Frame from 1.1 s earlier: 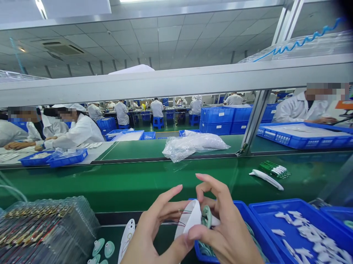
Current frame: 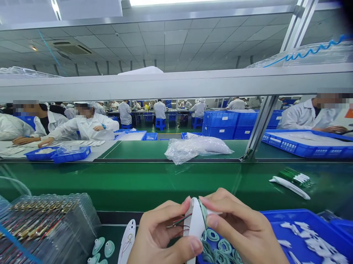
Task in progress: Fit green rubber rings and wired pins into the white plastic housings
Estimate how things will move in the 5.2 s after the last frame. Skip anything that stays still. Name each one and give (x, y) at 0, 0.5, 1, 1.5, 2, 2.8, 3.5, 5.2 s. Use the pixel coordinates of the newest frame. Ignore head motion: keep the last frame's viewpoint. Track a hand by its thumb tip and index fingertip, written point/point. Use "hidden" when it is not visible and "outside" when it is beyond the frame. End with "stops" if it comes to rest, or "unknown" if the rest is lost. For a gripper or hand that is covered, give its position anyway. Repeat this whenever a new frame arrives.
white plastic housing: hidden hidden (168, 223) hidden (181, 214) (171, 223) (172, 222) (154, 212)
green ring with white nozzle: (204, 213) (205, 210) (204, 205) (204, 209) (199, 197) (194, 193) (189, 191) (188, 225)
left hand: (206, 242)/(199, 206) (204, 236)/(201, 204) (195, 225)/(192, 197) (202, 235)/(198, 207) (201, 221)/(196, 195) (191, 206)/(191, 188) (193, 204)/(193, 196) (179, 218)/(188, 215)
right hand: (203, 214)/(200, 206) (203, 211)/(200, 202) (202, 203)/(199, 197) (201, 208)/(199, 205) (197, 209)/(193, 202) (194, 194)/(186, 187) (193, 195)/(183, 192) (188, 212)/(180, 208)

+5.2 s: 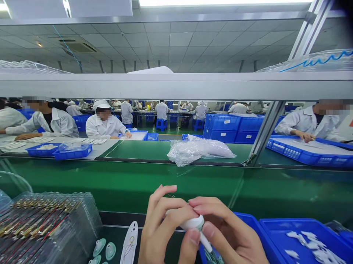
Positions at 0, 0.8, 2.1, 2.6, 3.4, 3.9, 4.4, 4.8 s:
white plastic housing: hidden hidden (153, 194) (175, 194) (214, 194) stops
green ring with white nozzle: (201, 232) (208, 254) hidden hidden hidden hidden hidden hidden
green ring with white nozzle: hidden hidden hidden (111, 252) (149, 247) (194, 241) (197, 228) (189, 221)
brass pin with wires: hidden hidden hidden hidden hidden outside outside (195, 221)
left hand: (191, 224)/(201, 222) (201, 234)/(210, 240) (122, 242)/(130, 222) outside/(118, 243) unknown
right hand: (202, 219)/(192, 213) (213, 235)/(207, 240) (164, 181)/(163, 176) (181, 181)/(181, 180) outside outside outside (206, 211)/(203, 199)

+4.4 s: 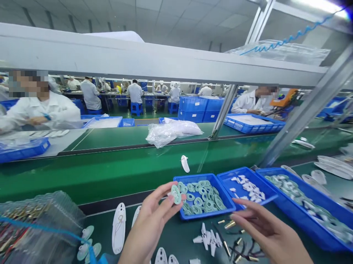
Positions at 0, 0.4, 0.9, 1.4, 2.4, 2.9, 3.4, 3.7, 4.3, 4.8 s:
white plastic housing: (136, 218) (137, 223) (137, 229) (138, 235) (167, 197) (165, 198) (165, 200) (163, 199) (152, 200) (158, 200)
green ring with white nozzle: (176, 194) (170, 191) (162, 186) (112, 192) (137, 191) (139, 190) (138, 190) (149, 186) hidden hidden
brass pin with wires: (230, 224) (174, 189) (163, 185) (107, 191) (140, 191) (154, 192) (153, 191) (153, 185) hidden hidden
left hand: (173, 189)/(176, 183) (173, 190)/(172, 182) (160, 183)/(159, 174) (115, 187)/(117, 183) (146, 193)/(154, 195) (146, 194)/(155, 198) (145, 193)/(154, 195) (150, 194)/(147, 172) (150, 185)/(151, 176) (152, 182)/(156, 174)
right hand: (232, 213)/(231, 202) (182, 180)/(180, 171) (171, 184)/(170, 166) (143, 227)/(139, 211) (164, 190)/(157, 184) (162, 192)/(157, 186) (162, 188)/(155, 187) (159, 184)/(154, 182) (161, 187)/(152, 182) (161, 184)/(154, 176)

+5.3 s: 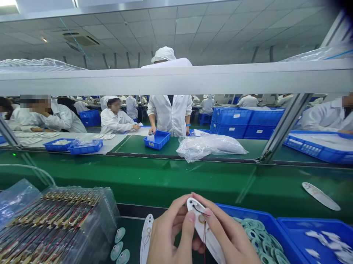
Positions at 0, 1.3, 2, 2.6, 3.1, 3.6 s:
white plastic housing: (205, 229) (199, 212) (205, 225) (215, 235) (207, 234) (196, 229)
green ring with white nozzle: hidden (193, 197) (205, 206) (216, 228) (213, 225) (199, 209)
left hand: (196, 208)/(197, 198) (185, 202)/(189, 190) (203, 213)/(197, 191) unknown
right hand: (200, 205)/(187, 197) (195, 215)/(191, 196) (211, 208)/(208, 195) (214, 227)/(210, 220) (213, 222)/(208, 227) (202, 215)/(192, 208)

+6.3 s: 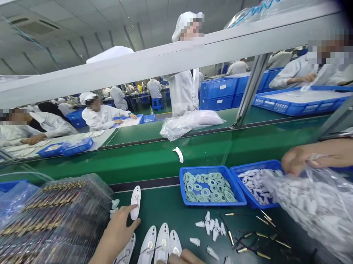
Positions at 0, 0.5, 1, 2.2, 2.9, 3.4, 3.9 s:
green ring with white nozzle: hidden hidden hidden hidden (135, 204) (159, 182) (162, 177)
brass pin with wires: hidden hidden hidden hidden (155, 198) (164, 181) (162, 177)
left hand: (133, 218)/(135, 206) (138, 224)/(143, 217) (149, 251)/(155, 241) (124, 225)/(130, 217) (130, 195)/(135, 194) (153, 175)/(159, 175) (158, 172)/(164, 172)

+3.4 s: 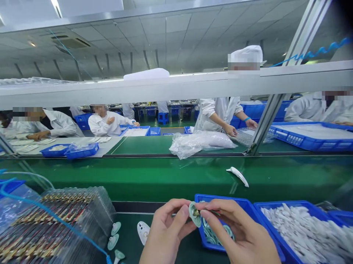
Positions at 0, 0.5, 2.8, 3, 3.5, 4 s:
green ring with white nozzle: (195, 214) (192, 207) (167, 215) (175, 230) (175, 226) (175, 221)
brass pin with wires: (197, 213) (193, 207) (171, 207) (175, 213) (174, 206) (174, 201)
left hand: (189, 204)/(191, 204) (191, 200)/(193, 200) (173, 206)/(172, 214) (178, 208)/(179, 223) (178, 202)/(180, 218) (178, 199)/(179, 204)
right hand: (204, 210)/(200, 210) (192, 204)/(193, 211) unknown

